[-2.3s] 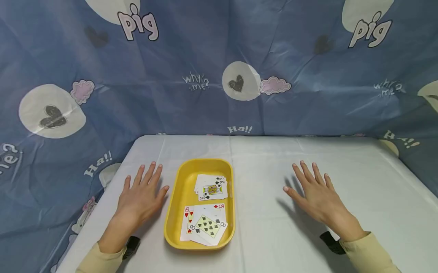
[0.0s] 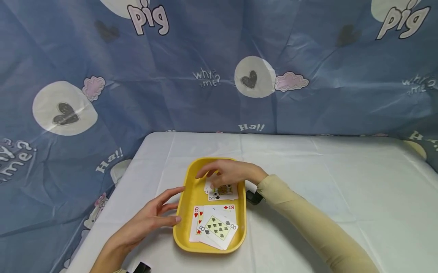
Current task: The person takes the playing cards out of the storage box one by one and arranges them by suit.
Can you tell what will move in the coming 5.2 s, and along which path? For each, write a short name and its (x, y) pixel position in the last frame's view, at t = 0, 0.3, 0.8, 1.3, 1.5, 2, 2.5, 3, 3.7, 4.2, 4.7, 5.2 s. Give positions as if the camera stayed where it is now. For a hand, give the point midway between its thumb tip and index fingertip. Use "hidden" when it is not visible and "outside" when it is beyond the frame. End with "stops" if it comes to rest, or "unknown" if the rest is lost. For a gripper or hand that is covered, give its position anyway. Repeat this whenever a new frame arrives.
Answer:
king of spades card: (222, 191) (221, 192) (212, 194) (210, 197) (208, 195) (205, 185) (198, 175) (220, 158) (263, 174) (265, 178) (264, 180) (263, 183)
right hand: (200, 183) (204, 189) (199, 190) (199, 193) (199, 192) (197, 174) (198, 163) (221, 149) (261, 164) (263, 173) (262, 171) (239, 161)

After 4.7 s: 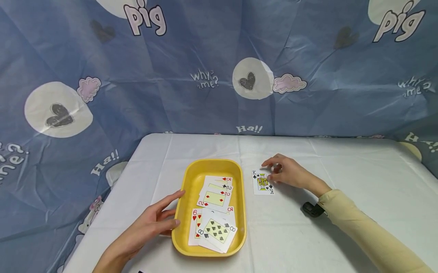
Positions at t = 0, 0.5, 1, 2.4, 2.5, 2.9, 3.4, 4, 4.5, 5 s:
two of diamonds card: (214, 198) (214, 198) (214, 198) (206, 197) (206, 195) (201, 186) (202, 172) (212, 158) (238, 160) (271, 166)
right hand: (261, 172) (237, 163) (206, 181) (197, 194) (197, 192) (194, 177) (197, 160) (212, 147) (238, 148) (269, 155)

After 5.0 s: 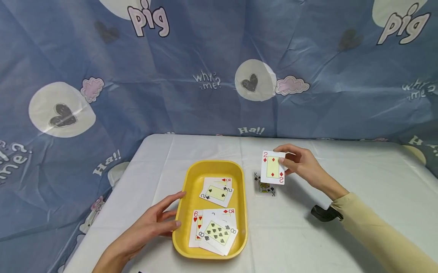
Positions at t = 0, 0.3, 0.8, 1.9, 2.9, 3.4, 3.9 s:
two of diamonds card: (273, 168) (288, 176) (292, 183) stops
two of clubs card: (216, 193) (216, 193) (216, 193) (216, 193) (216, 194) (212, 196) (208, 199)
right hand: (271, 157) (284, 165) (288, 175) (261, 167) (203, 186) (201, 195) (198, 198)

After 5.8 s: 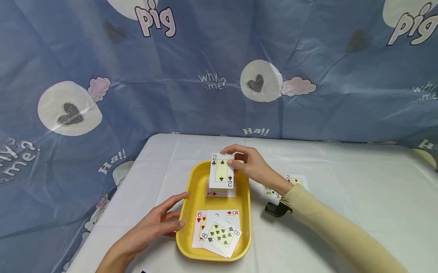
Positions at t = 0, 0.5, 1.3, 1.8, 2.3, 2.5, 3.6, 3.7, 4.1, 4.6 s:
two of clubs card: (222, 171) (248, 168) (301, 169) (323, 180) (328, 187) stops
right hand: (219, 157) (248, 156) (298, 157) (318, 168) (323, 176) (321, 171) (248, 175) (240, 177) (213, 182) (204, 185)

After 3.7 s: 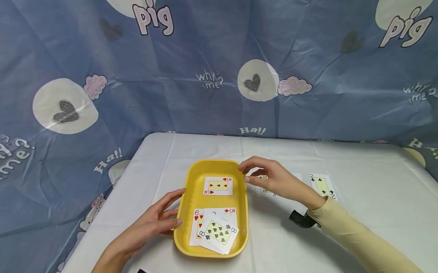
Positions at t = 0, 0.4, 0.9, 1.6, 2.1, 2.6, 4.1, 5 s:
three of hearts card: (218, 186) (218, 186) (217, 187) (213, 196) (212, 199) (208, 189) (248, 166) (316, 168)
right hand: (237, 175) (210, 180) (202, 184) (200, 194) (201, 196) (199, 179) (247, 154) (315, 158)

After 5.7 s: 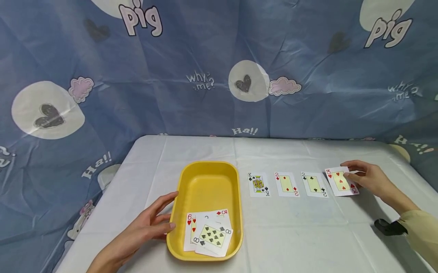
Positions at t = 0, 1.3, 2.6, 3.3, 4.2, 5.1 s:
eight of spades card: (213, 236) (213, 236) (212, 236) (204, 227) (201, 182) (227, 175)
right hand: (336, 170) (286, 168) (193, 223) (192, 222) (193, 173) (226, 164)

